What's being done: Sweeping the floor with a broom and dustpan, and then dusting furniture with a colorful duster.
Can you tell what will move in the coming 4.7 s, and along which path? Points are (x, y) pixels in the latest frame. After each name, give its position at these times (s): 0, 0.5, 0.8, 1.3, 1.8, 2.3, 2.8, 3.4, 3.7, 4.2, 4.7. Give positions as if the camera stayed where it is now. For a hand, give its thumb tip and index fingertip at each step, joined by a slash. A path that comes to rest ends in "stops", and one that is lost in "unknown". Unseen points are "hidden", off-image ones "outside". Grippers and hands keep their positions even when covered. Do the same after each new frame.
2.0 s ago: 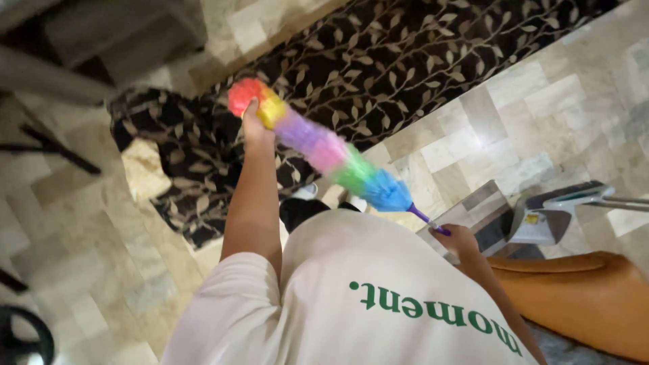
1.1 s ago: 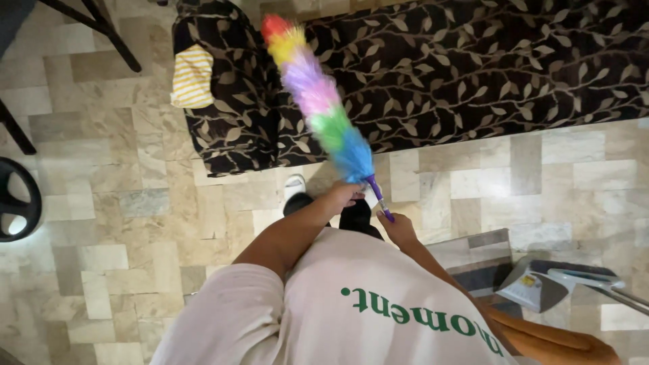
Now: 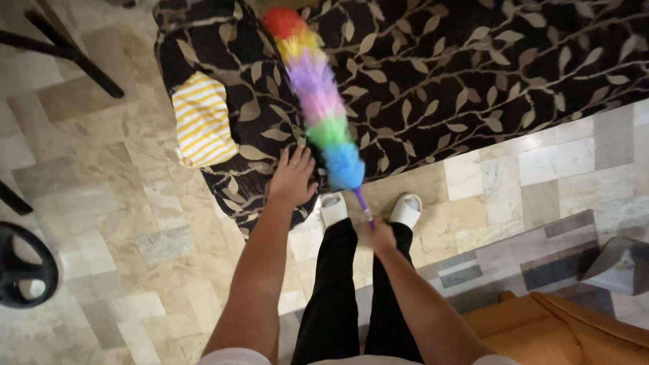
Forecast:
rainbow duster with purple handle: (330, 132) (398, 91) (322, 115) (400, 89) (364, 109) (372, 123) (340, 152) (388, 143) (355, 153) (495, 128) (392, 122)
left hand: (317, 185)/(311, 160) (320, 181)/(310, 159) (320, 184)/(310, 161) (321, 184)/(312, 161) (318, 184)/(310, 159) (318, 186)/(310, 160) (319, 183)/(309, 159) (320, 182)/(310, 160) (319, 183)/(309, 160) (314, 181)/(307, 159) (377, 194)/(375, 177)
right hand: (366, 224)/(373, 226) (395, 189)/(394, 201) (361, 190)/(366, 207) (388, 189)/(384, 197) (409, 185)/(412, 196) (385, 210)/(386, 220) (379, 210)/(384, 223) (389, 209)/(390, 220) (398, 209)/(402, 215) (468, 200)/(455, 212) (437, 189)/(439, 195)

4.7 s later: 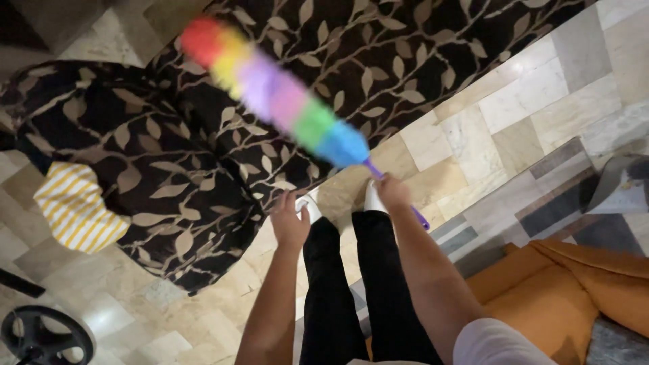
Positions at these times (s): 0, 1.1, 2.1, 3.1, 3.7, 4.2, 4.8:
rainbow duster with purple handle: (311, 124) (276, 137) (253, 193) outside outside outside outside
left hand: (305, 209)/(297, 193) (319, 181)/(305, 178) (328, 238)/(335, 228) outside outside outside outside
right hand: (376, 179)/(384, 182) (354, 189)/(363, 198) (342, 253)/(342, 257) outside outside outside outside

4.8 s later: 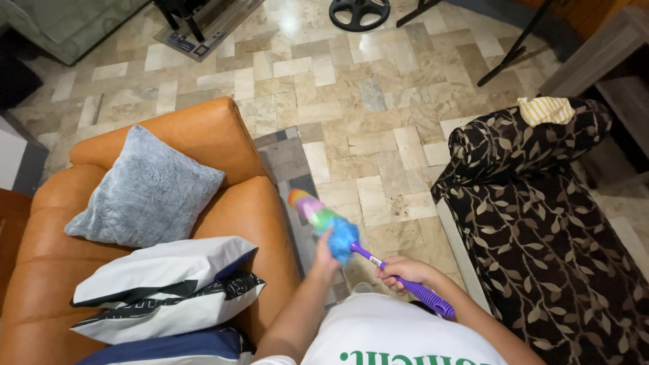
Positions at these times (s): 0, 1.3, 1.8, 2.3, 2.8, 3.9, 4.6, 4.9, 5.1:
rainbow duster with purple handle: (335, 229) (335, 227) (312, 229) (315, 236) (338, 220) (323, 227) (316, 242) (334, 230) (349, 230)
left hand: (332, 224)/(339, 228) (359, 233)/(367, 241) (289, 206)/(291, 206) (260, 210)/(263, 214) (341, 205)/(348, 208) (306, 210)/(305, 211) (269, 214)/(268, 215) (333, 212)/(339, 216) (356, 220)/(363, 222)
right hand: (383, 275)/(382, 271) (377, 268)/(374, 264) (394, 278)/(385, 276) (415, 283)/(404, 282) (392, 263)/(388, 263) (389, 276)/(389, 277) (417, 287)/(400, 284) (397, 275)/(389, 274) (389, 268)/(389, 270)

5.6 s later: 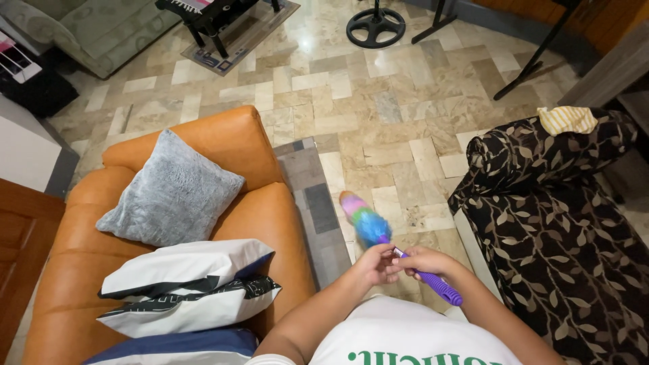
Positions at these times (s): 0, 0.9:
rainbow duster with purple handle: (369, 225) (349, 232)
left hand: (392, 243)/(392, 253) (328, 208)/(327, 208)
right hand: (395, 262)/(402, 268) (428, 283)/(422, 284)

